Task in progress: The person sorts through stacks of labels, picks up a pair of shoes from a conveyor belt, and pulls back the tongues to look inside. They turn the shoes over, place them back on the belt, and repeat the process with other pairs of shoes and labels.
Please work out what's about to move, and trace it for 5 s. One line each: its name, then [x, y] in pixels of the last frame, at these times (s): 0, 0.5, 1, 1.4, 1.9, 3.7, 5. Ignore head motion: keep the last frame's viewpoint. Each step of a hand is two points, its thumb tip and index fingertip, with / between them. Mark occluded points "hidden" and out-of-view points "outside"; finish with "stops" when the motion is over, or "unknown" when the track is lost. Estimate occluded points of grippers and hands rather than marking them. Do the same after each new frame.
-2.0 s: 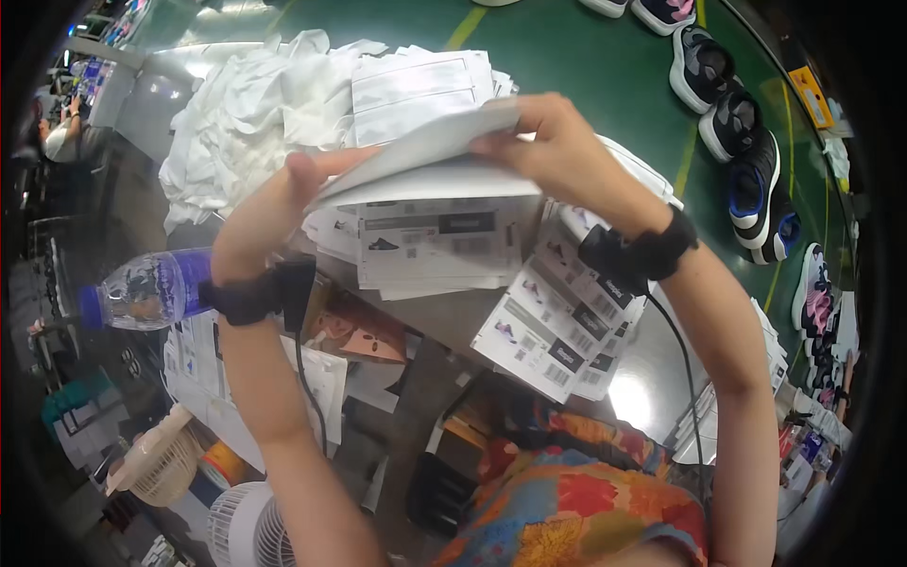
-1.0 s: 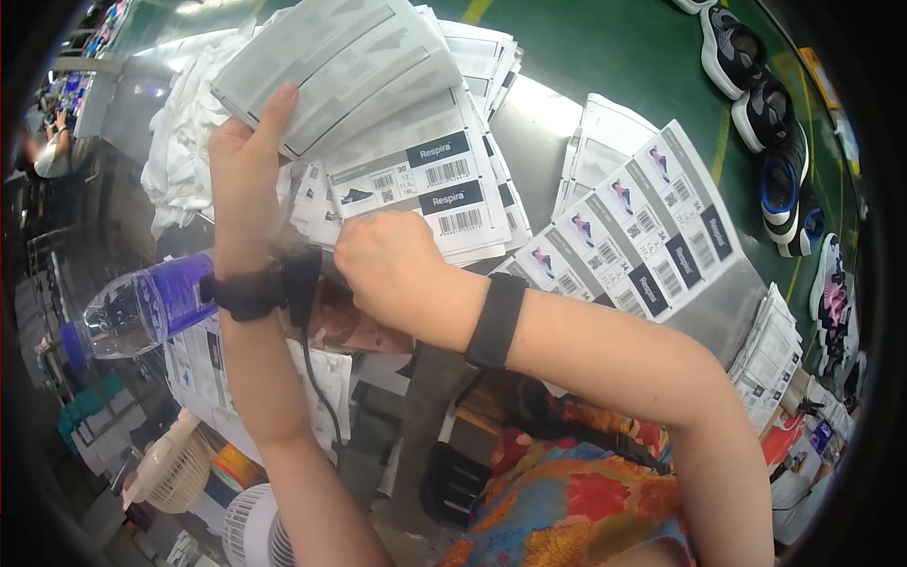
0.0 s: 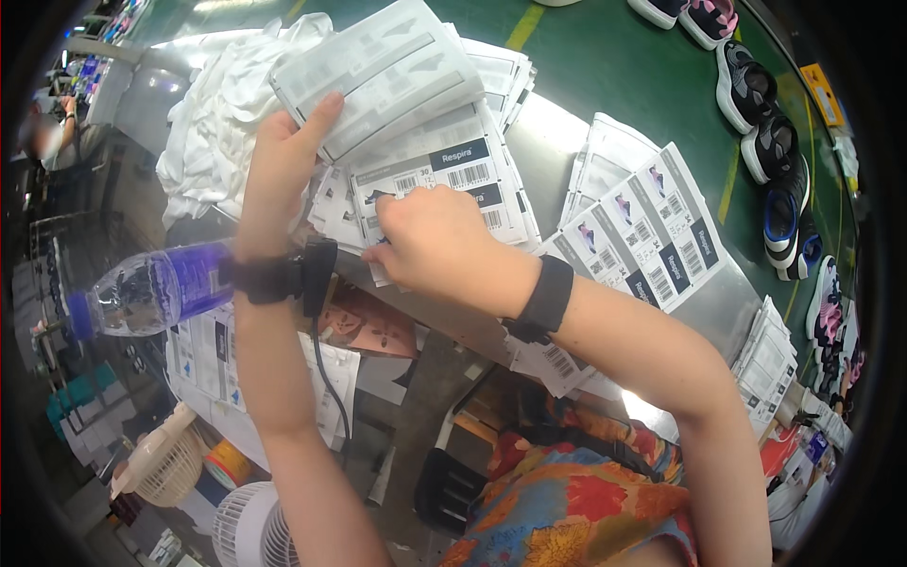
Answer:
stack of label sheets: [418, 156] [404, 148] [579, 165] stops
blue-shoe barcode label: [461, 210] [548, 120] [852, 328] [826, 423] [823, 263] [831, 286] [831, 286]
black and gray sneaker, left foot: [743, 85] [743, 85] [743, 85] [743, 85] [743, 85] [721, 351] [767, 347]
black and gray sneaker, right foot: [772, 147] [772, 147] [772, 147] [772, 147] [772, 147] [749, 394] [783, 378]
left hand: [339, 97]/[347, 105] [321, 101]/[318, 100] [713, 491]/[728, 262] [843, 368]/[779, 354] [598, 270]/[587, 185] [761, 319]/[775, 303] [782, 373]/[813, 290]
right hand: [370, 249]/[402, 231] [616, 98]/[592, 110] [745, 380]/[790, 353] [807, 408]/[819, 365] [829, 270]/[830, 281] [772, 346]/[774, 335] [776, 405]/[802, 352]

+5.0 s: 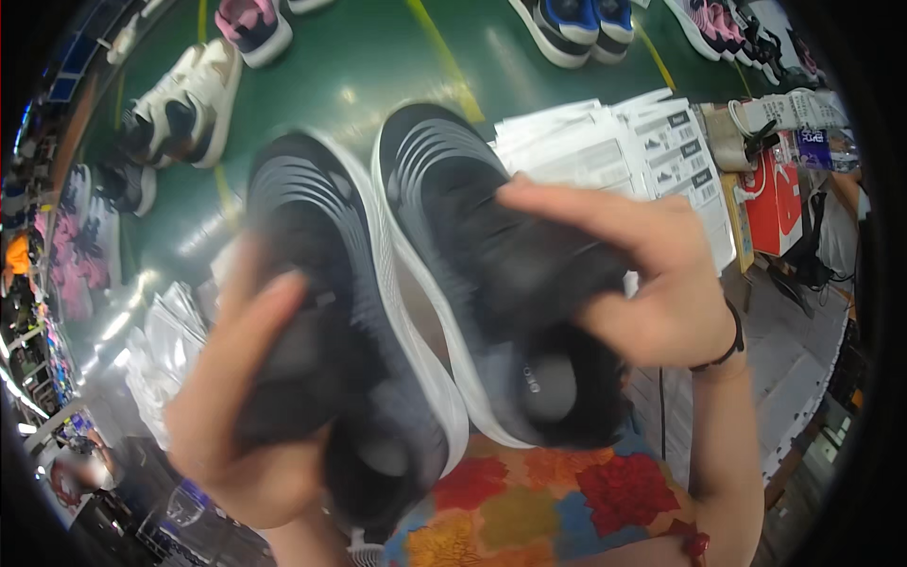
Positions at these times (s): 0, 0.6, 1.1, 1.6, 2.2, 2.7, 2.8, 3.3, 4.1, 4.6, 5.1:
black and gray sneaker, left foot: [347, 319] [372, 21] [493, 4] stops
black and gray sneaker, right foot: [496, 276] outside [592, 17] stops
black-shoe barcode label: hidden hidden [712, 199] [712, 199] [710, 221] [808, 293] [817, 313] [555, 211] hidden hidden outside
navy and pink sneaker, left foot: [252, 28] [252, 28] [252, 28] [252, 28] [252, 28] [252, 28] [252, 28] [252, 28] [252, 28] [355, 13] [416, 287]
navy and pink sneaker, right foot: outside outside outside outside outside outside outside outside outside outside [458, 245]
white and beige sneaker, left foot: [156, 106] [156, 106] [156, 106] [156, 106] [156, 106] [156, 106] [156, 106] [156, 106] [174, 64] [181, 70] [181, 70]
white and beige sneaker, right foot: [203, 103] [203, 103] [203, 103] [203, 103] [203, 103] [203, 103] [203, 103] [203, 103] [227, 51] stops
left hand: [297, 378]/[246, 266] [330, 57]/[325, 28] [600, 142]/[617, 110] [648, 232]/[666, 190] [643, 234]/[657, 188] [661, 249]/[676, 193] [695, 289]/[708, 224] [426, 182]/[541, 187] [235, 93]/[207, 103] [279, 218]/[227, 156] [420, 359]/[362, 310]
right hand: [567, 296]/[522, 190] [571, 30]/outside [685, 233]/[695, 221] [666, 232]/[682, 218] [683, 229]/[686, 226] [805, 320]/[804, 310] [776, 307]/[793, 290] [656, 168]/[653, 137] outside [307, 34]/outside [504, 388]/[508, 355]

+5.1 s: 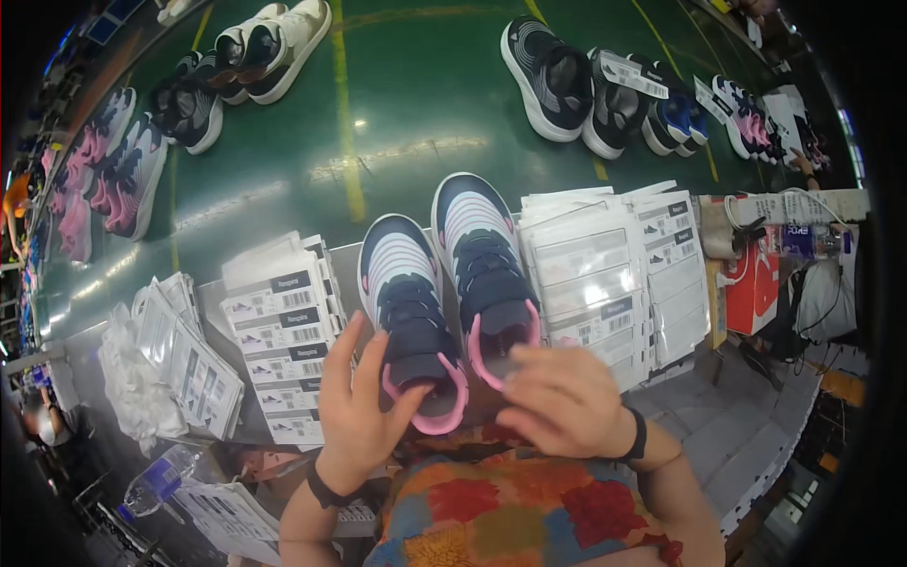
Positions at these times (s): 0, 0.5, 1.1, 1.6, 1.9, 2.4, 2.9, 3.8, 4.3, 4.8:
navy and pink sneaker, left foot: [411, 319] [414, 363] [404, 348] [401, 380] [316, 338] [370, 248] [350, 139] stops
navy and pink sneaker, right foot: [486, 281] [503, 324] [472, 326] [489, 347] [554, 297] [564, 216] [443, 69] stops
purple-shoe barcode label: hidden hidden hidden hidden hidden hidden [278, 341] [286, 334] [271, 343] outside
left hand: [416, 382]/[377, 328] [406, 291]/[398, 282] [409, 404]/[435, 389] [385, 412]/[372, 313] [231, 389]/[200, 288] [376, 200]/[369, 153] [292, 247]/[288, 229] [281, 347]/[270, 302] [252, 315]/[261, 292] [256, 350]/[232, 301]
right hand: [498, 411]/[508, 380] [484, 240]/[486, 248] [487, 395]/[486, 370] [559, 355]/[522, 296] [631, 332]/[654, 220] [582, 290]/[549, 251] [391, 221]/[384, 184] [316, 331]/[310, 302] [310, 378]/[301, 370] [467, 65]/[485, 8]

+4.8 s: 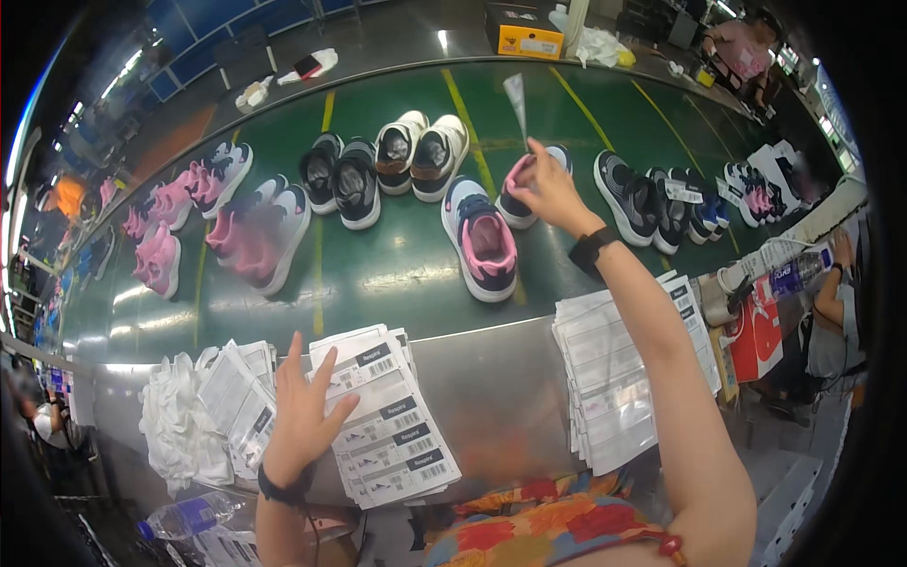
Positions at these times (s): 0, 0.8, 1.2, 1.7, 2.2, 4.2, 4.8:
stack of label sheets: [238, 404] [247, 424] [220, 442] [240, 376] [241, 417] stops
navy and pink sneaker, left foot: [479, 238] [479, 238] [479, 238] [479, 238] [478, 222] [503, 238] [503, 238]
purple-shoe barcode label: [517, 106] [546, 203] stops
white and beige sneaker, left foot: [398, 153] [398, 153] [398, 153] [398, 153] [398, 153] [411, 416] [418, 417]
white and beige sneaker, right foot: [439, 157] [439, 157] [439, 157] [439, 157] [439, 157] [481, 395] [478, 402]
left hand: [347, 403]/[330, 360] [251, 476]/[248, 470] [223, 510]/[216, 499] [235, 496]/[219, 454] [246, 367]/[221, 340] [407, 355]/[397, 361] [436, 466]/[434, 424]
right hand: [517, 193]/[529, 146] [400, 333]/[390, 306] [239, 422]/[254, 418] [231, 378]/[230, 370] [447, 246]/[445, 203] [455, 345]/[452, 347] [498, 453]/[483, 429]

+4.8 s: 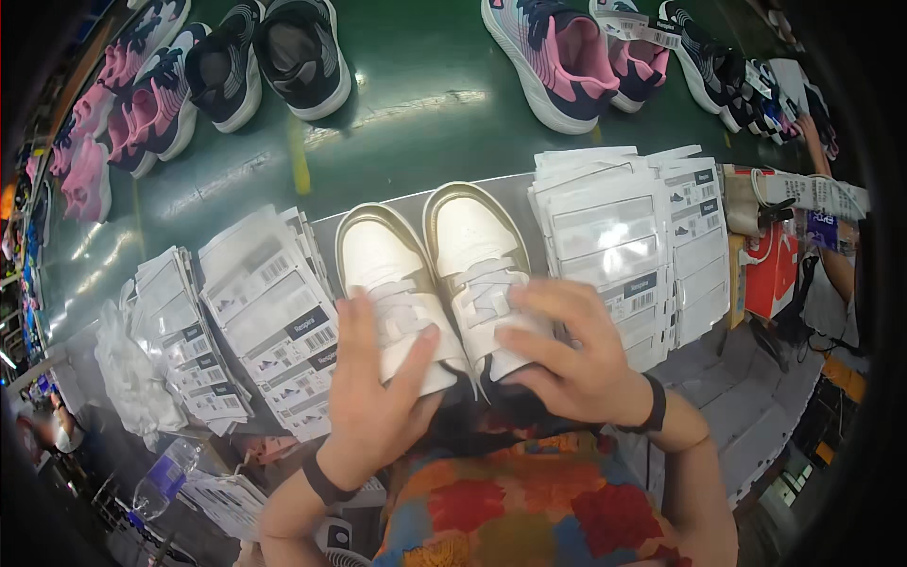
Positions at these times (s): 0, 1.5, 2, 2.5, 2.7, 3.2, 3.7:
white and beige sneaker, left foot: [401, 312] [330, 17] [293, 98] stops
white and beige sneaker, right foot: [489, 291] [524, 25] [413, 90] stops
left hand: [429, 374]/[426, 326] [375, 98]/[381, 68] [194, 364]/[196, 357] [148, 366]/[169, 342] [171, 370]/[177, 347] [175, 379]/[180, 346] [168, 374]/[180, 352]
right hand: [515, 371]/[502, 344] [511, 71]/[531, 25] [184, 276]/[164, 235] [218, 388]/[202, 383] [196, 396]/[185, 373] [184, 294]/[166, 276] [195, 366]/[177, 347]

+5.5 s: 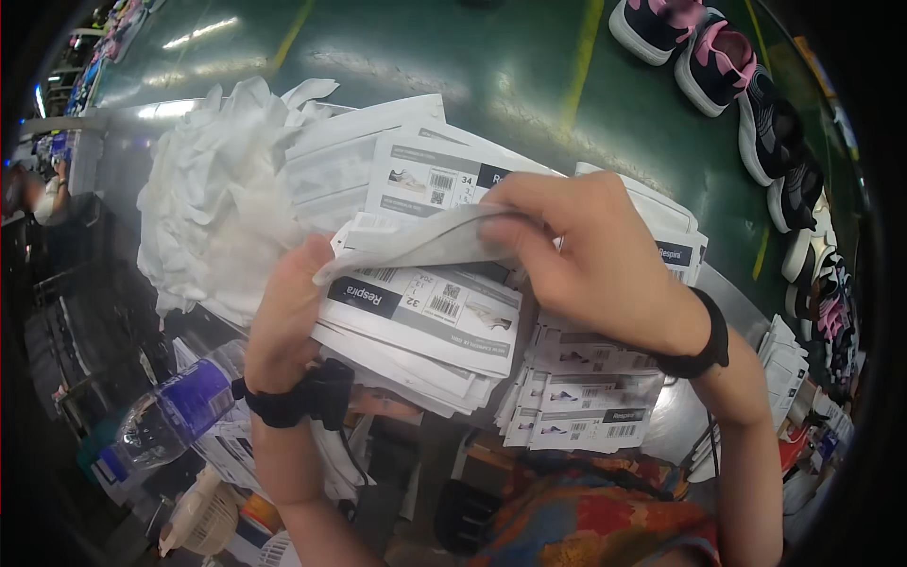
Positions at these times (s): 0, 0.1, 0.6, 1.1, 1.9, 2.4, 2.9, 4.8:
stack of label sheets: [425, 276] [427, 279] [411, 329] [432, 297] [689, 443] [689, 443] [689, 443] [341, 358]
nearly empty label sheet: [425, 241] [432, 216] [476, 180] [583, 97] [804, 244] [817, 269] [767, 111] [426, 241]
white-shoe barcode label: hidden hidden [448, 283] [605, 202] hidden hidden [844, 379] hidden
left hand: [331, 234]/[366, 238] [335, 237]/[365, 235] [372, 299]/[381, 276] [361, 268]/[339, 238] unknown
right hand: [500, 237]/[492, 222] [506, 195]/[501, 187] [553, 90]/[551, 94] unknown

